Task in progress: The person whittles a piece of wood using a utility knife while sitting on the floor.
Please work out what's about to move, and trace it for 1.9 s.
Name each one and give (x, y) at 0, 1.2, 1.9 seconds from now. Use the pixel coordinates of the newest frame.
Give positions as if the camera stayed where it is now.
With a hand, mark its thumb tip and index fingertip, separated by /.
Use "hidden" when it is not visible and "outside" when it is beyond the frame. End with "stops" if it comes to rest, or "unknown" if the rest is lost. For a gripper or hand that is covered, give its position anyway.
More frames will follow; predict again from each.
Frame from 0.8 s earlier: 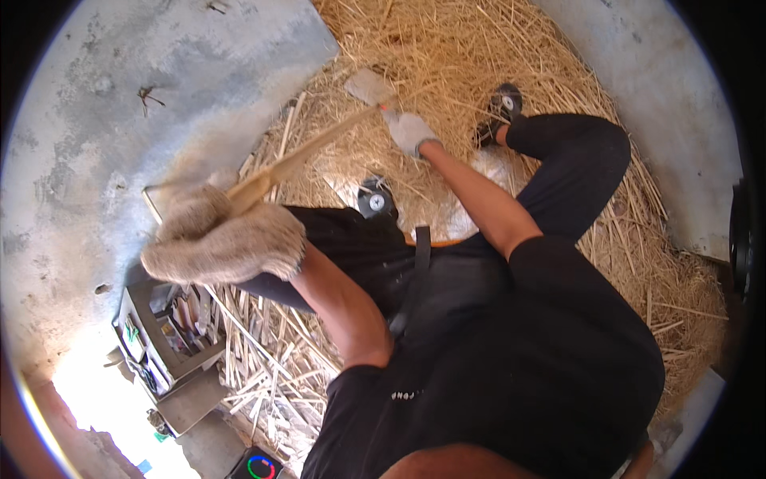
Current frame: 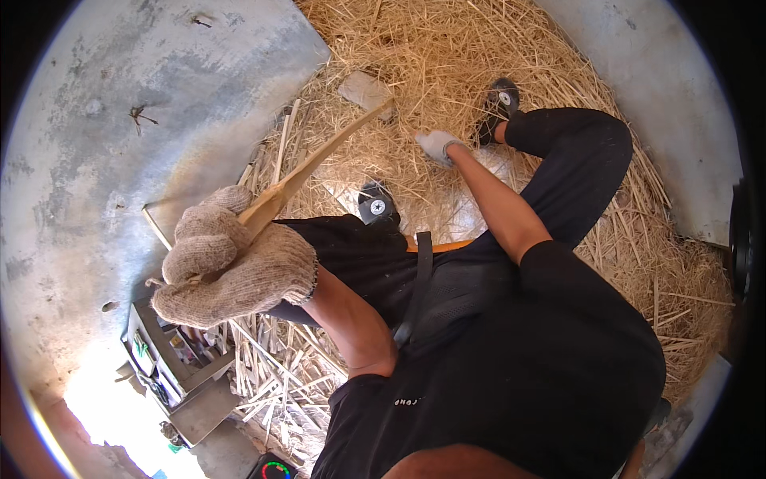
long wooden strip: (308, 166) (308, 167) (296, 193)
red utility knife: hidden (334, 172) (394, 113)
left hand: (164, 306)/(220, 245) (171, 315)/(229, 254) (158, 300)/(199, 240)
right hand: (417, 130)/(433, 146) (344, 185)/(354, 184) (396, 132)/(400, 134)

